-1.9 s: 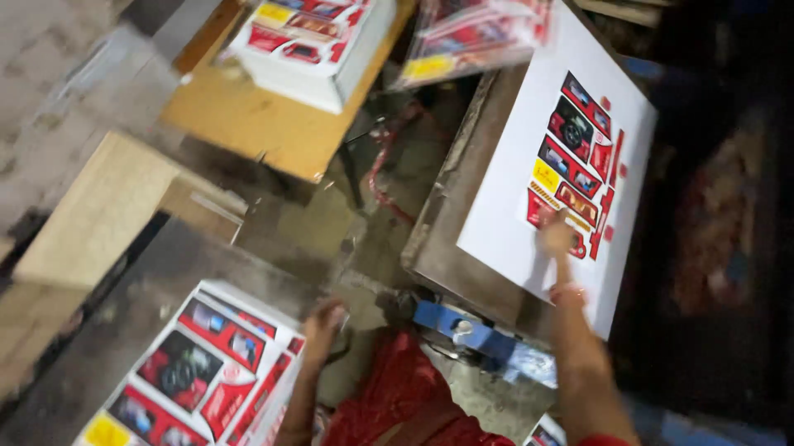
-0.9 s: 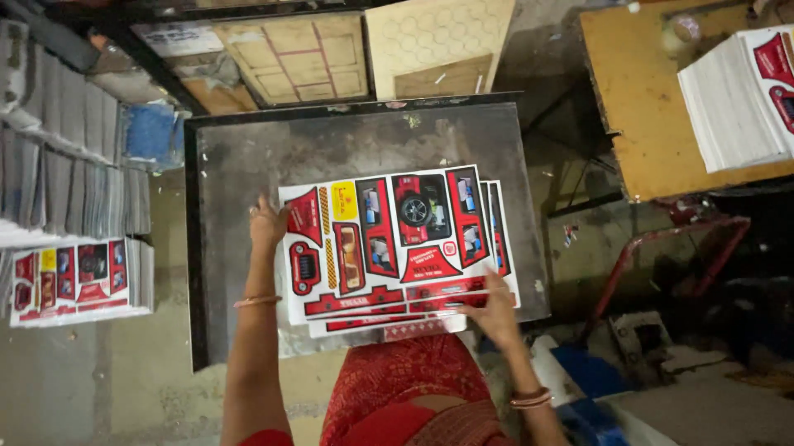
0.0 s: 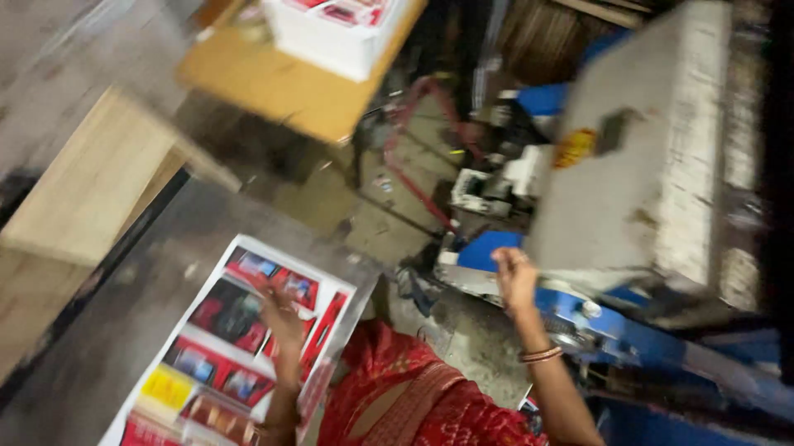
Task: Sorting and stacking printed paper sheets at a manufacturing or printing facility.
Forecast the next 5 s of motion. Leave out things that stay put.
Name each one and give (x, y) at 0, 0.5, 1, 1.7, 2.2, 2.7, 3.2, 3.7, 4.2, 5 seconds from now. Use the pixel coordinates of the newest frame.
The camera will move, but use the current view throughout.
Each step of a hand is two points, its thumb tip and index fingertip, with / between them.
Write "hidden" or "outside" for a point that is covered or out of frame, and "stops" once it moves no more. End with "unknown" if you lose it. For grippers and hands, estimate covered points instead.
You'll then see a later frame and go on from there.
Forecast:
red car sticker sheet: hidden (637, 148) (353, 232) (245, 360) (234, 348) (234, 348) (234, 348) hidden hidden hidden
red car sticker sheet: hidden hidden (535, 145) hidden hidden hidden (480, 201) (195, 382) (220, 362) (289, 294)
left hand: (287, 292)/(262, 277) (441, 290)/(441, 273) (287, 291)/(289, 300) (124, 420)/(118, 414) (163, 333)/(167, 336) (415, 255)/(415, 251) (409, 247)/(408, 243) outside (119, 400)/(120, 396) (332, 252)/(330, 266)
right hand: (504, 252)/(505, 250) (610, 185)/(610, 187) (384, 291)/(381, 275) (341, 321)/(333, 280) (390, 298)/(393, 290) (761, 216)/(744, 219) (421, 272)/(432, 234) (307, 353)/(296, 331) (333, 320)/(333, 285) (617, 242)/(609, 236)

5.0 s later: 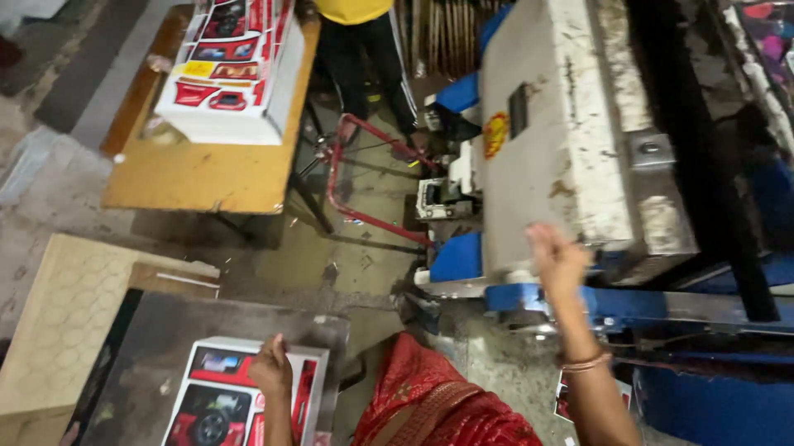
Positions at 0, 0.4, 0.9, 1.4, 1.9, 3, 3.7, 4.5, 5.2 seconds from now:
red car sticker sheet: hidden (545, 129) (310, 319) outside outside outside hidden hidden hidden
red car sticker sheet: hidden hidden (458, 157) hidden hidden (495, 140) outside outside (238, 436)
left hand: (281, 336)/(285, 349) (364, 318)/(365, 312) (248, 403)/(239, 411) outside outside (382, 313)/(374, 301) outside outside (355, 323)/(351, 313)
right hand: (537, 241)/(530, 236) (538, 173)/(543, 174) (361, 342)/(345, 341) (276, 358)/(251, 394) (463, 291)/(435, 267) (458, 211)/(472, 195) outside/(280, 428) (327, 396)/(307, 366) (657, 156)/(640, 164)

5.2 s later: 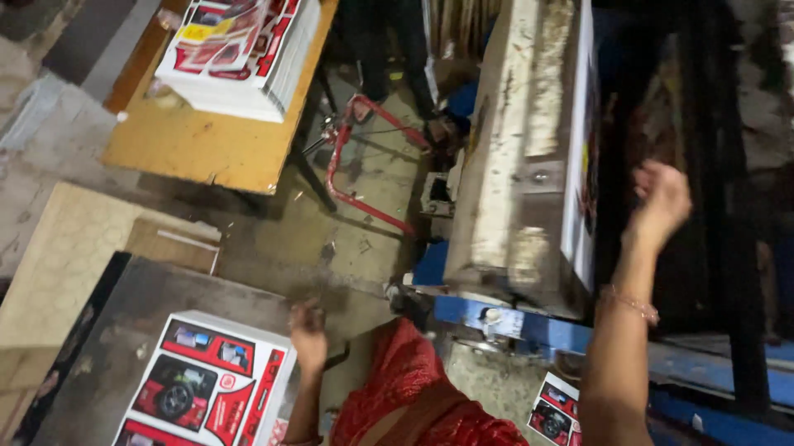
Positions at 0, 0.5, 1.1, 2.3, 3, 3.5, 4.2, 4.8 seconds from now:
red car sticker sheet: (589, 155) (322, 229) outside outside outside hidden hidden hidden
red car sticker sheet: hidden (403, 110) hidden hidden (363, 231) outside (212, 404) (212, 404)
left hand: (318, 313)/(317, 302) (310, 297)/(305, 291) outside (318, 314)/(309, 299) (323, 293)/(328, 291) outside outside (328, 294)/(319, 280)
right hand: (658, 173)/(638, 180) (326, 334)/(326, 297) (262, 415)/(237, 382) (575, 259)/(557, 270) (348, 334)/(340, 298) (263, 422)/(249, 408) (311, 345)/(304, 329) (586, 247)/(582, 263)

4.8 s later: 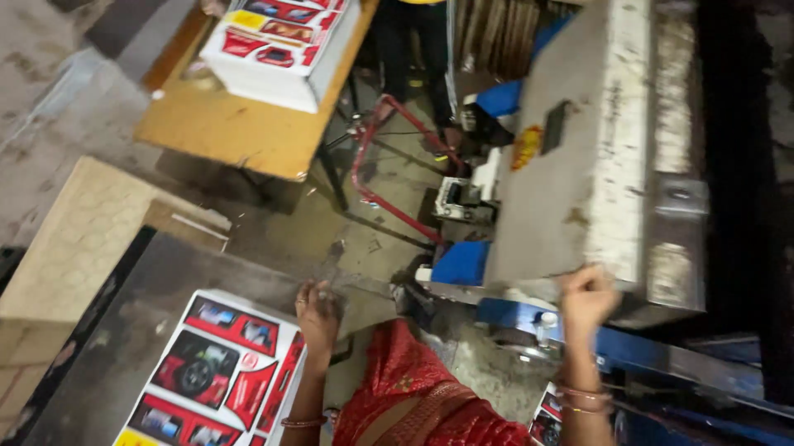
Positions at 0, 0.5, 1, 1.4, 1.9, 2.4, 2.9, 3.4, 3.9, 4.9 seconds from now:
red car sticker sheet: hidden (502, 148) (198, 347) (178, 429) (216, 399) (197, 406) stops
left hand: (329, 297)/(321, 282) (367, 305)/(370, 292) (149, 433)/(155, 433) outside outside (136, 403)/(155, 383) outside outside (238, 431)/(224, 377) (394, 289)/(409, 303)
right hand: (587, 270)/(583, 285) (462, 214)/(479, 195) (290, 343)/(283, 325) (275, 383)/(261, 340) (298, 357)/(294, 326) (217, 428)/(206, 357) (214, 398)/(211, 349) (299, 376)/(241, 333) outside/(239, 403) (571, 304)/(559, 308)

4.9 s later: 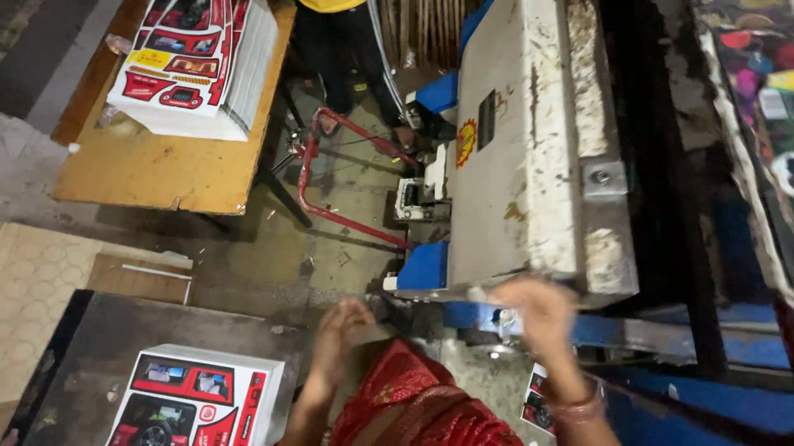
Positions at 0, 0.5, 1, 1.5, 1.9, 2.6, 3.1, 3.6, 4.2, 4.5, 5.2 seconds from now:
red car sticker sheet: hidden (448, 156) outside outside outside (136, 441) (136, 441) hidden hidden hidden hidden
red car sticker sheet: hidden (346, 52) (346, 52) hidden hidden hidden (371, 221) outside outside (189, 434) (189, 434)
left hand: (343, 303)/(361, 314) (354, 310)/(355, 299) outside outside outside (310, 324)/(302, 310) (326, 309)/(326, 298) outside outside outside (310, 323)/(304, 311)
right hand: (506, 296)/(496, 301) (418, 216)/(440, 192) (275, 373)/(270, 363) (268, 413)/(229, 368) (273, 395)/(255, 356) (605, 200)/(578, 213) (344, 300)/(354, 258) (243, 410)/(233, 397) (286, 382)/(271, 348) (294, 382)/(284, 349) (579, 161)/(571, 163)

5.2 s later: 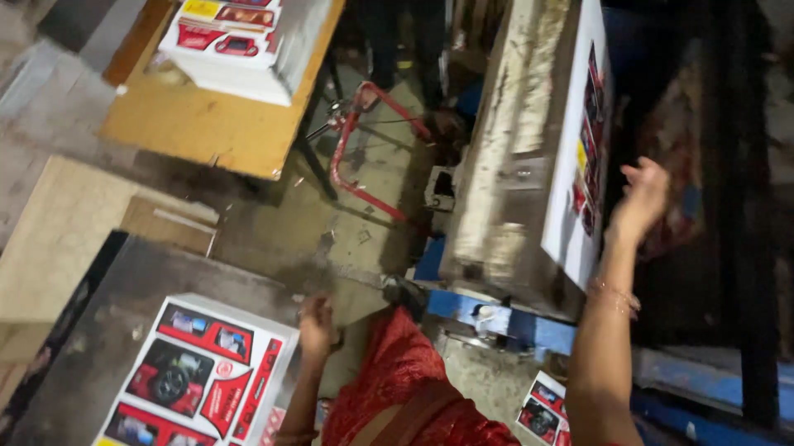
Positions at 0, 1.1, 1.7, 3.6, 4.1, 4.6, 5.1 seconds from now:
red car sticker sheet: (589, 142) (183, 417) (202, 403) hidden hidden hidden hidden
red car sticker sheet: hidden hidden hidden (156, 429) (146, 415) (154, 396) (154, 411)
left hand: (328, 303)/(324, 291) outside outside outside outside outside (317, 323)/(312, 312)
right hand: (640, 173)/(629, 174) (252, 394)/(231, 365) (295, 349)/(286, 323) unknown

